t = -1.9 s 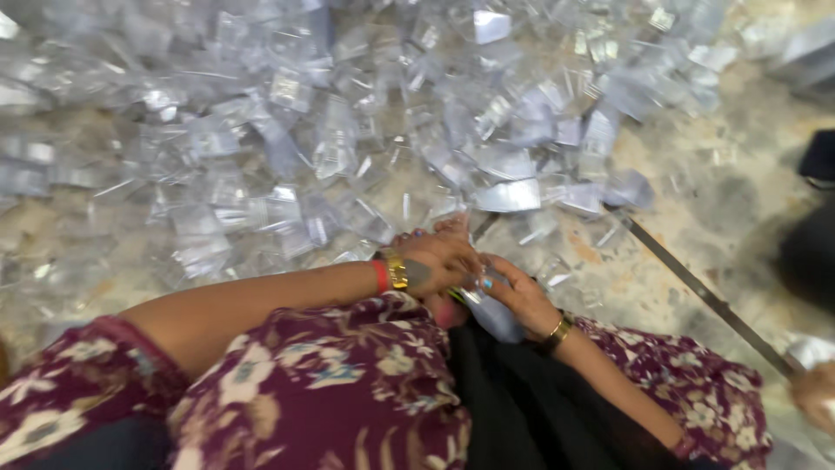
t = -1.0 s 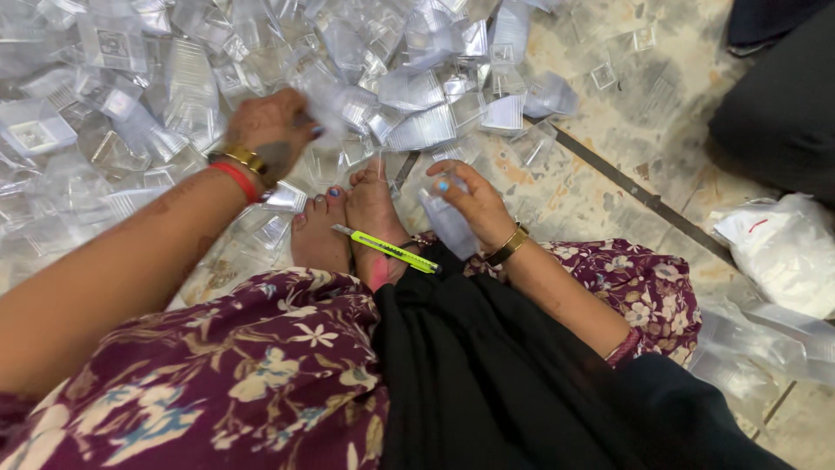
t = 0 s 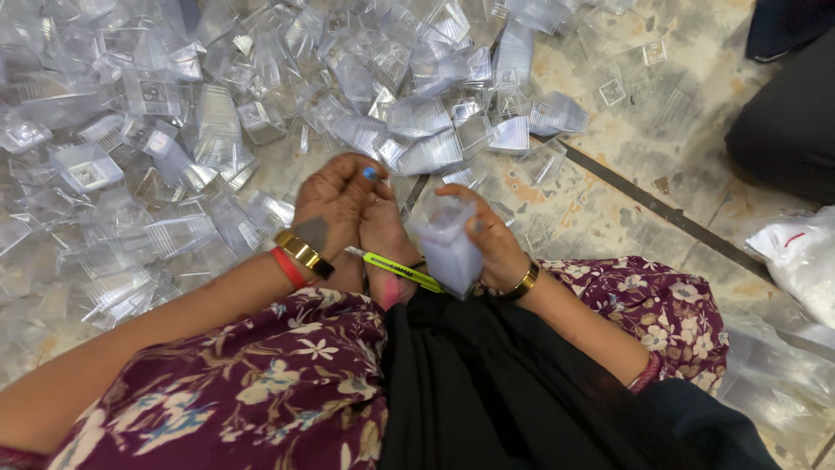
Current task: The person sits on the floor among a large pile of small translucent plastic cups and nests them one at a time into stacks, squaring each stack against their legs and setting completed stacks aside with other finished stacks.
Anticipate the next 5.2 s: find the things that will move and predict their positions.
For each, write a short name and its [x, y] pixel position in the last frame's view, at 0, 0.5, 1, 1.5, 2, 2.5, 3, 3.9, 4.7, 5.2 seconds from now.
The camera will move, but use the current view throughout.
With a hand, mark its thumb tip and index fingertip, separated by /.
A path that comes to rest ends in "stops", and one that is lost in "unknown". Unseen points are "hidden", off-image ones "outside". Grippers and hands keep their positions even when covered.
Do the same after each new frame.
tall stack of translucent cups: [450, 248] [483, 244] [476, 214] [557, 218] [628, 221] [690, 223] stops
left hand: [381, 180]/[391, 185] [372, 186]/[381, 192] [368, 191]/[374, 185] [372, 190]/[379, 183] [380, 188]/[389, 182] [384, 187]/[392, 185] [368, 225]/[365, 218] [367, 227]/[361, 218] [355, 228]/[353, 221] [357, 226]/[354, 219]
right hand: [469, 225]/[441, 193] [528, 182]/[468, 184] [530, 159]/[463, 178] [575, 217]/[577, 185] [650, 200]/[670, 177] [566, 147]/[565, 137] [482, 187]/[483, 152] [475, 204]/[471, 159] [479, 200]/[464, 168] [461, 221]/[441, 181]

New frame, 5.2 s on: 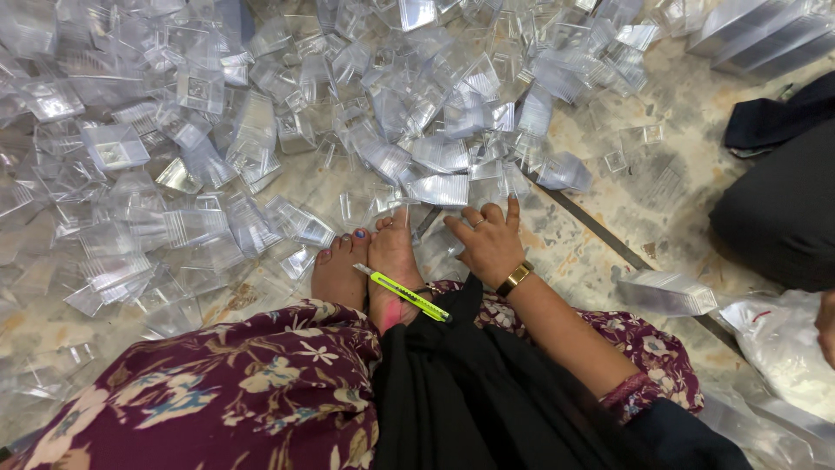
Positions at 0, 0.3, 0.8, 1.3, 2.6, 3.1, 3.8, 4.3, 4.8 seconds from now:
stack of translucent cups: hidden hidden [516, 204] [433, 279] [441, 278] [448, 266] [448, 257] [433, 281] [446, 251]
left hand: [363, 248]/[360, 241] [364, 246]/[362, 238] [369, 231]/[365, 213] [388, 211]/[389, 181] [419, 262]/[423, 256] [348, 147]/[336, 132] [340, 143]/[327, 130] [407, 278]/[418, 269] [325, 185]/[321, 171]
right hand: [460, 259]/[448, 220] [459, 256]/[466, 212] [544, 195]/[521, 177] [451, 279]/[440, 250] [434, 275]/[429, 234] [446, 268]/[437, 233] [443, 267]/[441, 231] [438, 294]/[424, 251] [446, 265]/[446, 226]

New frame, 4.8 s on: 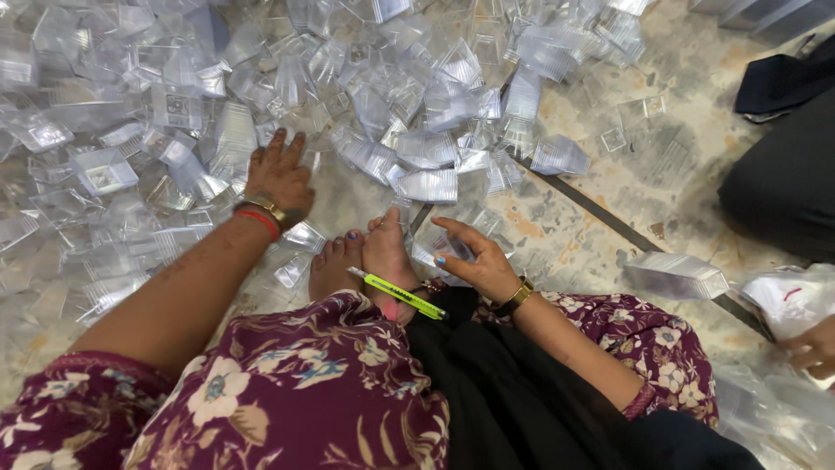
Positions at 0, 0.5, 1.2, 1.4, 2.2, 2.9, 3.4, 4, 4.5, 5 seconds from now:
stack of translucent cups: [440, 248] [442, 247] [435, 268] [443, 269] [463, 250] [466, 249] [464, 248] [458, 252] [452, 255] [451, 256]
short stack of ribbed clear cups: hidden hidden hidden hidden [266, 137] [330, 195] [330, 174] [324, 161] [315, 159] [308, 152]
left hand: [315, 189]/[311, 175] [380, 203]/[373, 189] [428, 273]/[430, 226] [423, 264]/[423, 223] [281, 158]/[260, 129] [338, 220]/[321, 180] [332, 205]/[308, 170] [334, 187]/[299, 138] [327, 191]/[290, 145] [318, 178]/[281, 138]
right hand: [440, 263]/[438, 223] [440, 261]/[441, 220] [439, 284]/[427, 240] [445, 275]/[430, 241] [474, 229]/[459, 217] [476, 228]/[462, 215] [472, 227]/[460, 215] [466, 230]/[454, 218] [460, 236]/[448, 221] [459, 237]/[446, 221]

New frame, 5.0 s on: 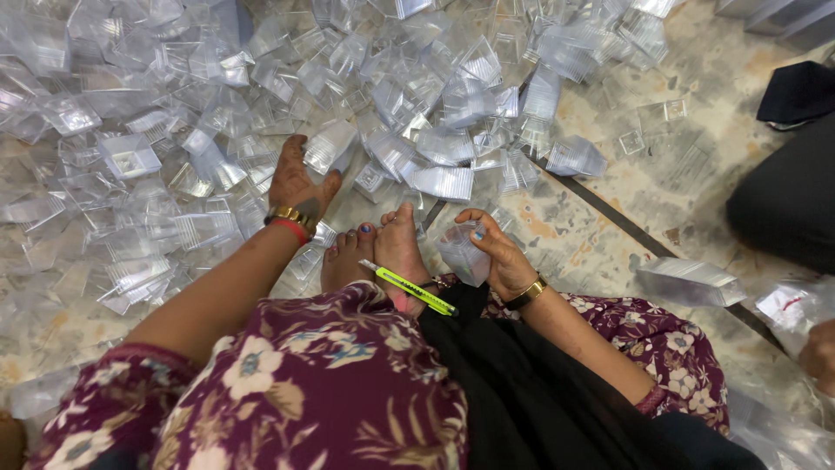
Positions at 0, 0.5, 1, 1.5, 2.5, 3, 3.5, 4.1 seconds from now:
short stack of ribbed clear cups: [330, 148] [334, 163] [430, 223] [432, 247] hidden hidden hidden hidden
few nested clear cups: hidden hidden [356, 168] [356, 168] [334, 170] [334, 170] [326, 161] [319, 161]
left hand: [339, 173]/[305, 133] [332, 178]/[305, 141] [418, 230]/[416, 195] [425, 257]/[425, 219] [319, 169]/[306, 172] [321, 173]/[323, 170] [324, 176]/[314, 163] [325, 171]/[311, 168]
right hand: [474, 235]/[462, 219] [475, 231]/[466, 216] [474, 251]/[465, 230] [455, 274]/[454, 230] [468, 241]/[458, 218] stops

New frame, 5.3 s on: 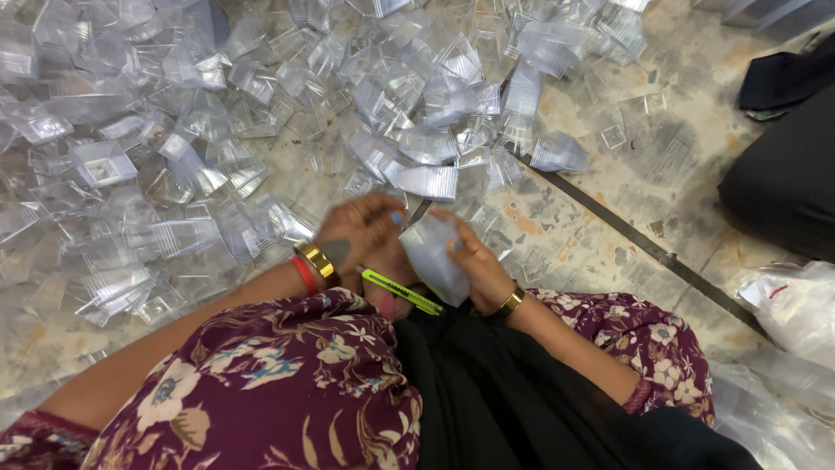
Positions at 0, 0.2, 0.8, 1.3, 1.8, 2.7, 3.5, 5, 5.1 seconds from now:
stack of translucent cups: [436, 258] [454, 250] [446, 262] [452, 281] [436, 272] [454, 266] [516, 265] [517, 263] [508, 266]
small clear square cup: [359, 184] [351, 195] [335, 217] [386, 217] [420, 249] hidden hidden hidden hidden
left hand: [397, 222]/[400, 212] [351, 190]/[350, 160] [343, 205]/[334, 191] [376, 217]/[368, 203] [410, 255]/[407, 248] [370, 193]/[381, 191] [366, 202]/[377, 199] [349, 224]/[346, 204] [360, 224]/[356, 192]
right hand: [451, 244]/[434, 214] [493, 215]/[453, 204] [481, 214]/[449, 217] [438, 243]/[436, 227] [428, 263]/[418, 224] [479, 211]/[445, 213] [515, 210]/[481, 216] [509, 210]/[474, 221] [500, 213]/[467, 225]

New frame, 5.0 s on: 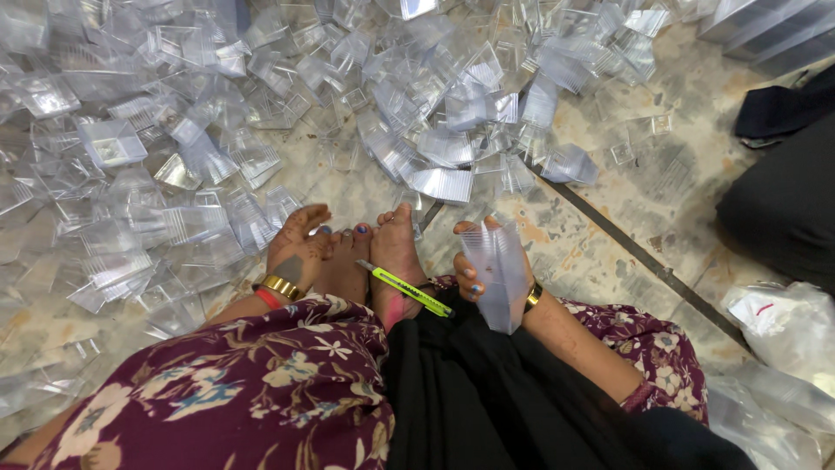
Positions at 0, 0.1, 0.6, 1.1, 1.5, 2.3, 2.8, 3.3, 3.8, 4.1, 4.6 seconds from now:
stack of translucent cups: [497, 275] [488, 277] [440, 285] [428, 295] [421, 271] [412, 264] [419, 253] [422, 267] [440, 290] [441, 289] [420, 280]
left hand: [327, 230]/[326, 209] [339, 229]/[337, 197] [418, 289]/[440, 229] [408, 278]/[419, 236] [393, 258]/[396, 222] [388, 256]/[396, 221] [365, 223]/[366, 189] [381, 245]/[387, 205] [351, 213]/[347, 184] [370, 233]/[369, 193] [386, 258]/[397, 221]
right hand: [491, 221]/[456, 231] [482, 224]/[449, 235] [442, 233]/[409, 241] [445, 223]/[415, 252] [466, 214]/[419, 233] [422, 272]/[409, 243] [441, 263]/[429, 229] [425, 261]/[419, 250] [429, 262]/[420, 261] [420, 269]/[417, 262] [415, 276]/[409, 247]

